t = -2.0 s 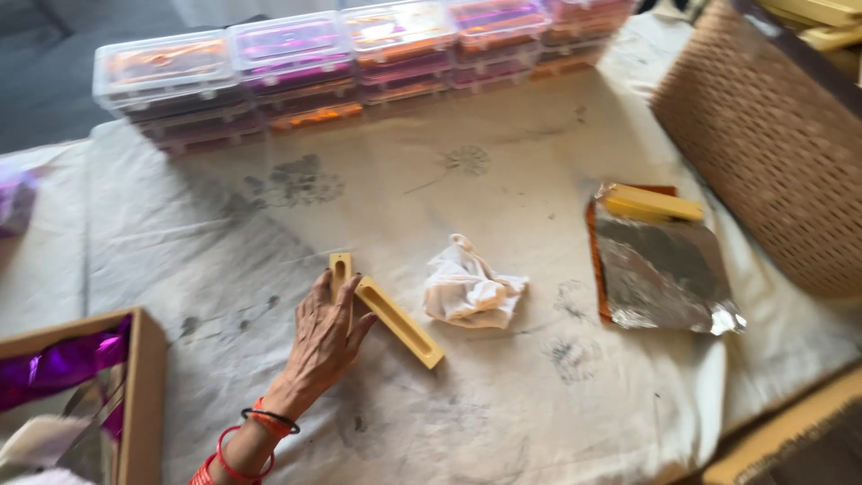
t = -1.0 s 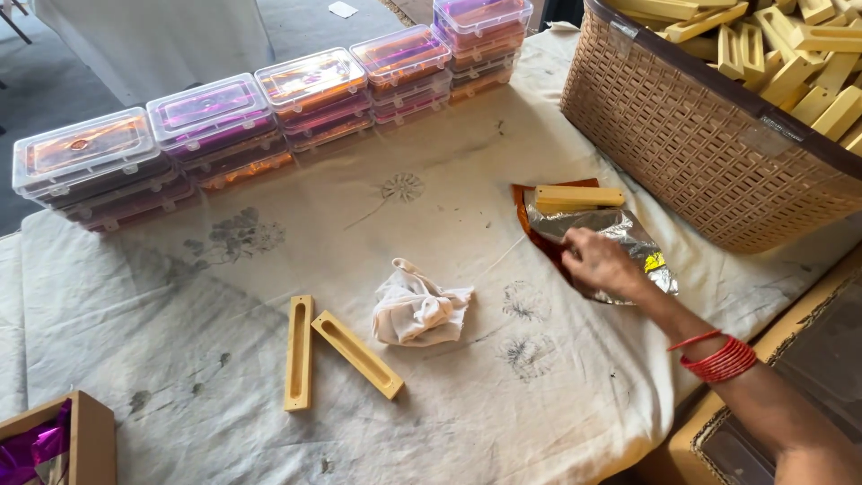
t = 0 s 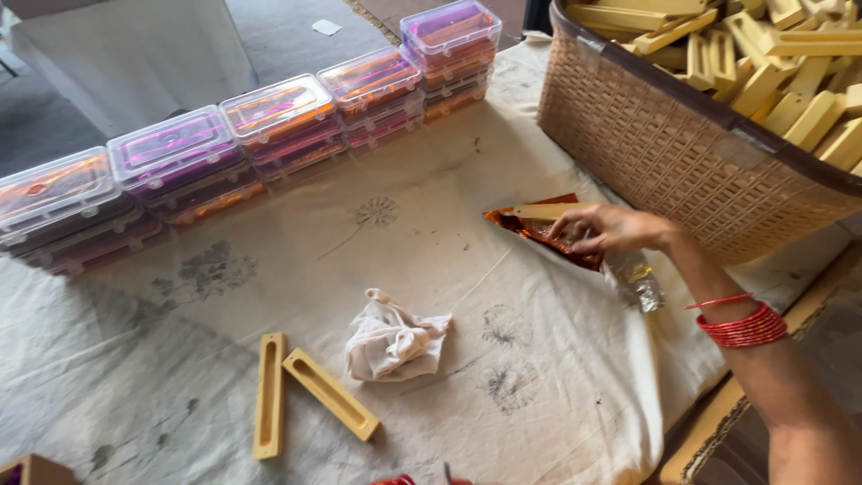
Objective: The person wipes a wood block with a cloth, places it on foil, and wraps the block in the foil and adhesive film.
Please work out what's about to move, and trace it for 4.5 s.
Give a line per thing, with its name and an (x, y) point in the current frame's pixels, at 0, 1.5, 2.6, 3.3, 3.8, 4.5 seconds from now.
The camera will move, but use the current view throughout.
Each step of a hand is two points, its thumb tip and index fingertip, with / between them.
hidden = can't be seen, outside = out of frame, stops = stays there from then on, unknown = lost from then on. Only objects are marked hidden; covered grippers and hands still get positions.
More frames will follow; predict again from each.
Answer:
white cloth: (395, 341) (395, 341) (396, 298) (433, 210) stops
silver foil sheet with copper back: (606, 256) (576, 280) (369, 484) (383, 475) (370, 448) (357, 393)
slotted wood block: (269, 395) (269, 395) (269, 395) (280, 380) (469, 275) (453, 260)
right hand: (570, 244)/(555, 231) (554, 222)/(540, 209) (413, 286)/(374, 280) (299, 392)/(269, 378) (458, 267)/(438, 266) (385, 344)/(364, 310)

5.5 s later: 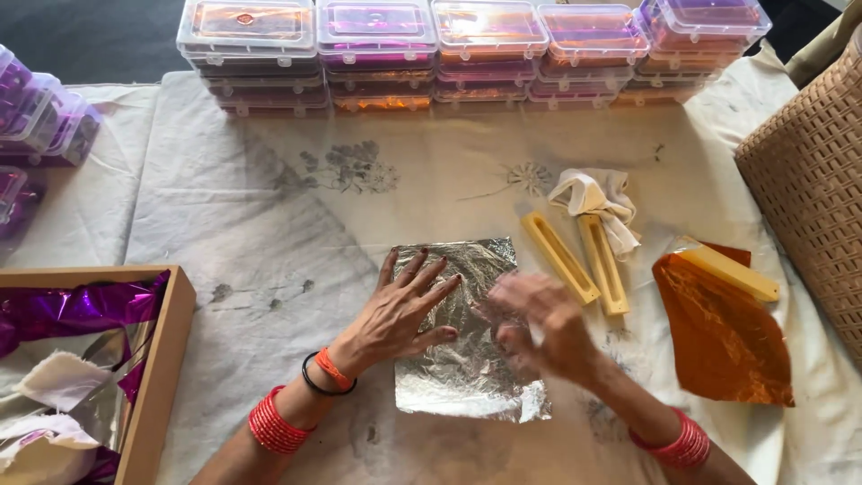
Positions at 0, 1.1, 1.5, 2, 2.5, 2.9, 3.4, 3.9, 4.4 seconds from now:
slotted wood block: (602, 261) (602, 261) (602, 261) (602, 261) (602, 261) (602, 261) (585, 267) (570, 272) (562, 275)
slotted wood block: (560, 256) (474, 251) (474, 249) (452, 272) (454, 280) (453, 281) (460, 290) stops
left hand: (457, 333)/(457, 275) (454, 333)/(455, 276) (454, 336)/(455, 277) (449, 335)/(452, 279) (403, 304)/(394, 267) (403, 308)/(402, 272) stops
right hand: (500, 330)/(495, 290) (487, 284)/(477, 249) (486, 275)/(485, 228) (473, 286)/(464, 242) (476, 292)/(466, 256) (480, 289)/(465, 253) (549, 244)/(561, 219) (583, 291)/(576, 248) (553, 278)/(569, 250)

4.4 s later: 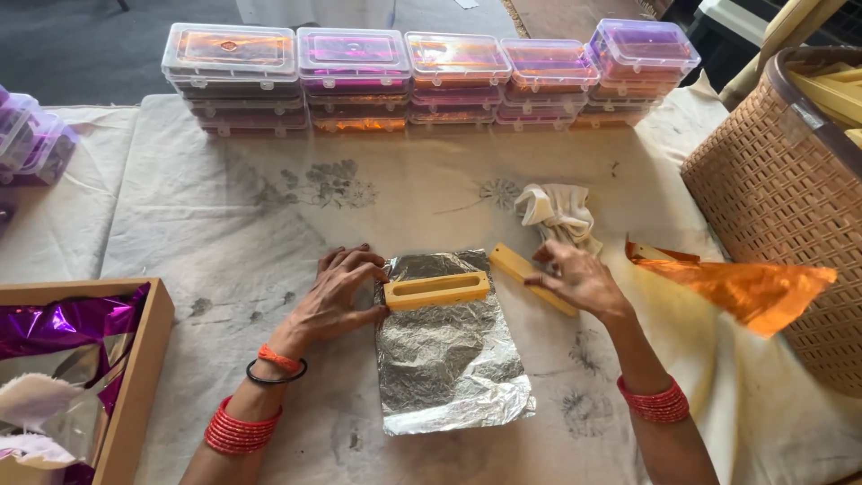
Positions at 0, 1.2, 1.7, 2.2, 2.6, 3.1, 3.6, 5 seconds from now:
slotted wood block: (533, 279) (440, 284) (438, 285) (440, 285) (441, 288) (442, 288) (442, 288) (450, 293)
slotted wood block: (436, 290) (436, 290) (436, 290) (436, 290) (436, 290) (436, 290) (436, 290) (450, 307)
left hand: (385, 315)/(383, 282) (384, 315)/(382, 283) (386, 315)/(383, 285) (384, 314)/(383, 279) (387, 316)/(384, 279) (377, 260)/(374, 243) (377, 253)/(375, 249) (419, 304)/(417, 283)
right hand: (525, 283)/(540, 257) (490, 295)/(475, 262) (488, 297)/(472, 263) (482, 302)/(472, 267) (487, 306)/(474, 271) (482, 264)/(490, 251) (475, 262)/(475, 254) (490, 304)/(485, 287)

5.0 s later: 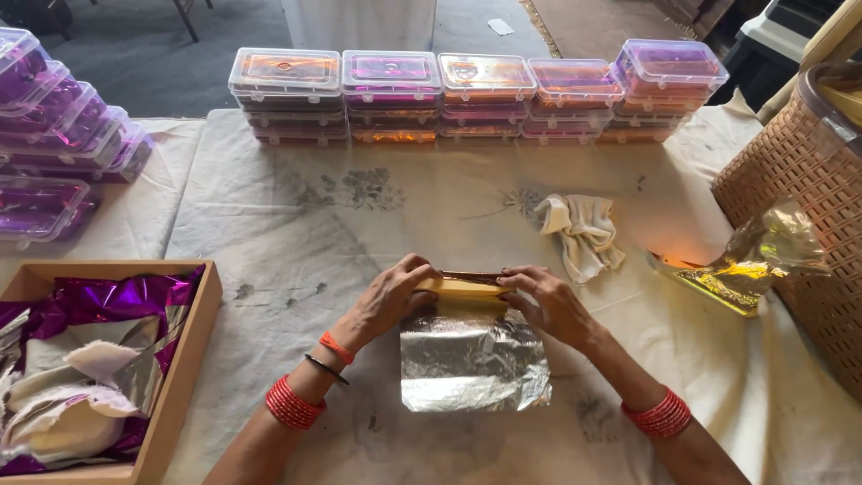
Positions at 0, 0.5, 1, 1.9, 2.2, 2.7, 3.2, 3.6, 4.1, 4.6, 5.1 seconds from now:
silver foil sheet with copper back: (473, 344) (481, 347) (480, 340) (469, 339) (467, 343) (463, 329) (457, 328) (459, 328) (478, 331) (470, 340) (475, 340)
slotted wood block: (467, 288) (469, 290) (454, 288) (452, 293) (445, 291) (451, 285) (453, 290) (452, 294) (461, 290) (458, 285) (462, 291)
left hand: (437, 295)/(436, 276) (438, 301)/(439, 281) (440, 252)/(433, 243) (460, 286)/(450, 273) (456, 280)/(446, 264) (414, 270)/(420, 249) (409, 257)/(412, 242) (411, 259)/(415, 245) (430, 270)/(431, 263) (428, 303)/(435, 268) (429, 293)/(432, 274)
right hand: (506, 301)/(501, 284) (507, 303)/(499, 282) (503, 307)/(500, 283) (494, 299)/(485, 279) (484, 299)/(472, 280) (472, 301)/(467, 264) (474, 304)/(466, 270) (471, 309)/(463, 273) (497, 280)/(498, 225) (499, 300)/(483, 252) (502, 298)/(487, 260)

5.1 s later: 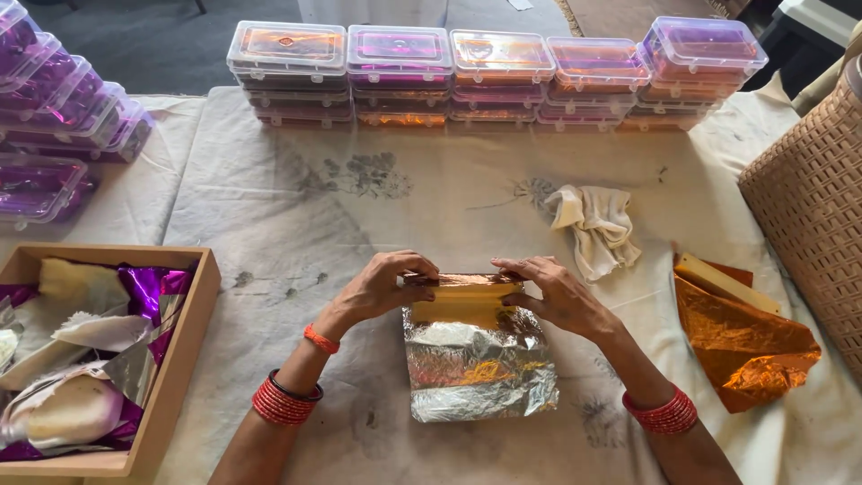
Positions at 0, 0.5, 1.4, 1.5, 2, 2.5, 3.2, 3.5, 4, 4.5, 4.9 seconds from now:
silver foil sheet with copper back: (478, 348) (481, 341) (468, 353) (469, 357) (472, 358) (473, 363) (483, 365) (477, 365) (471, 363) (476, 360) (480, 359)
left hand: (432, 295)/(436, 274) (430, 294)/(430, 290) (467, 300)/(463, 277) (467, 301)/(464, 276) (468, 307)/(464, 283) (466, 320)/(468, 287) (470, 325)/(475, 294) (453, 331)/(456, 290) (428, 330)/(434, 292) (427, 338)/(435, 299) (434, 347)/(433, 302)
right hand: (509, 301)/(495, 261) (510, 306)/(498, 288) (473, 387)/(449, 343) (472, 421)/(441, 369) (476, 446)/(443, 400) (478, 445)/(445, 397) (510, 329)/(499, 289) (506, 334)/(497, 294) (505, 335)/(498, 297) (521, 337)/(513, 298) (520, 336)/(510, 302)

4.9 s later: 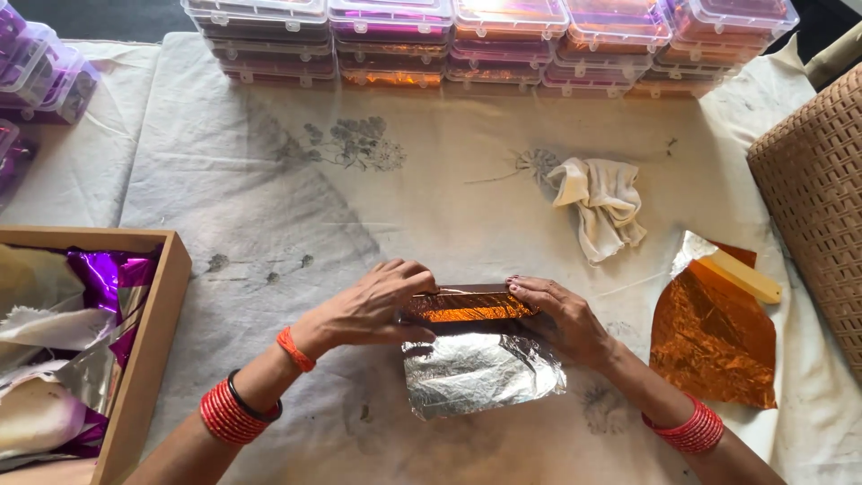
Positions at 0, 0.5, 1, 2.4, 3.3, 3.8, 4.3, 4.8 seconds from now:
silver foil sheet with copper back: (481, 350) (478, 347) (484, 351) (482, 343) (477, 344) (485, 345) (489, 321) (485, 315)
left hand: (433, 339)/(432, 290) (454, 330)/(465, 271) (473, 326)/(469, 292) (466, 316)/(473, 289) (468, 313)/(471, 282) (464, 335)/(468, 309) (449, 323)/(461, 291) (460, 323)/(467, 291)
right hand: (521, 324)/(513, 290) (521, 323)/(516, 292) (524, 319)/(525, 292) (504, 378)/(490, 366) (506, 382)/(499, 373) (503, 380)/(490, 368) (507, 347)/(488, 336) (504, 330)/(498, 319)

